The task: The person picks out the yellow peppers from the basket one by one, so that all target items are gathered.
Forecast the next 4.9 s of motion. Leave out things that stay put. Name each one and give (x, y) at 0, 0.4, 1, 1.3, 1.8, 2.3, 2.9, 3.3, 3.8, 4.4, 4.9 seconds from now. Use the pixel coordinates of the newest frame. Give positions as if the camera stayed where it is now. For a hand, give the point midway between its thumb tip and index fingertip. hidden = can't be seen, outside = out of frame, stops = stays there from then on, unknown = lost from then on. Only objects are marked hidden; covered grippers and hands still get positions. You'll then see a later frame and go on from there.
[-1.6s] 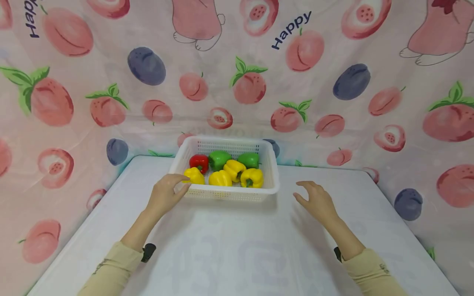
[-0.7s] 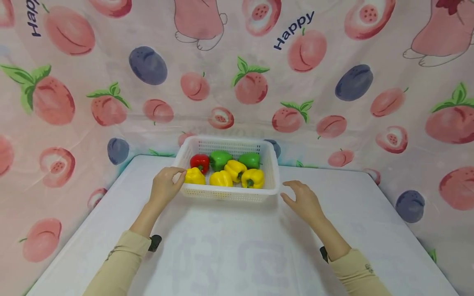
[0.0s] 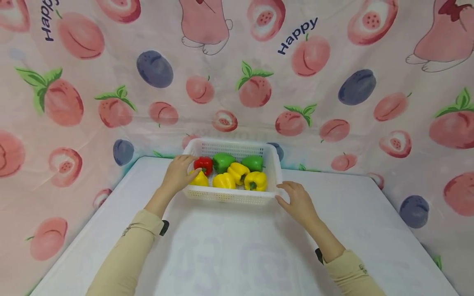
right hand: (278, 191) (273, 193) (267, 193) (265, 190) (263, 185) (261, 182) (261, 181) (261, 180) (260, 179) (258, 180) (257, 181)

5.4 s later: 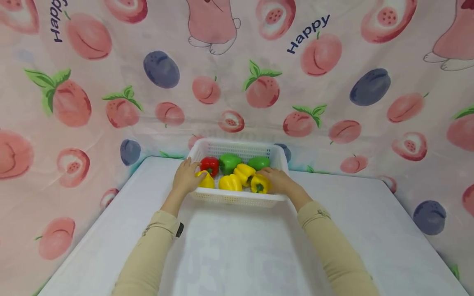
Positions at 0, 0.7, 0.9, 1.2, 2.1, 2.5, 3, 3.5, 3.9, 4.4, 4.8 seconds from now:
yellow bell pepper: (261, 184) (260, 185) (260, 184) (260, 185) (261, 185) (260, 184) (259, 180) (259, 178) (259, 173) stops
right hand: (261, 183) (259, 183) (259, 183) (258, 184) (261, 185) (260, 183) (259, 180) (258, 176) stops

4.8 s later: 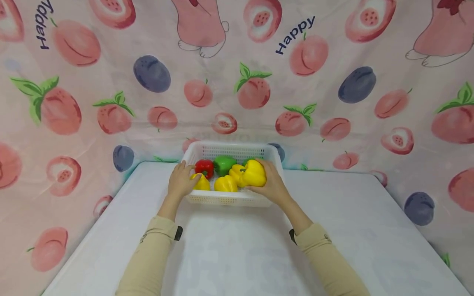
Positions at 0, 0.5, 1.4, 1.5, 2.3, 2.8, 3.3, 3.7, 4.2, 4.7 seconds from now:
yellow bell pepper: (255, 173) (259, 178) (267, 180) (267, 181) (282, 181) (290, 183) (296, 180) (300, 178) stops
right hand: (252, 173) (257, 176) (264, 177) (265, 178) (281, 177) (291, 178) (297, 176) (301, 173) stops

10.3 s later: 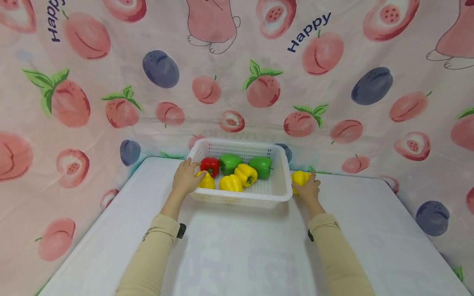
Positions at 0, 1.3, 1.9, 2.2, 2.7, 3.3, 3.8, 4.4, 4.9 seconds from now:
right hand: (304, 177) (304, 173) (307, 172) (306, 172) (303, 172) (296, 171) (293, 169) (284, 169) (280, 169)

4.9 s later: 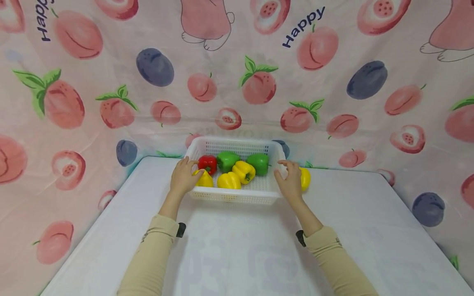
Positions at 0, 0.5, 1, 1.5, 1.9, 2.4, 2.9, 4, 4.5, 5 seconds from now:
right hand: (277, 166) (272, 168) (267, 169) (263, 170) (258, 170) (253, 168) (248, 164) (240, 158) (241, 167) (240, 169)

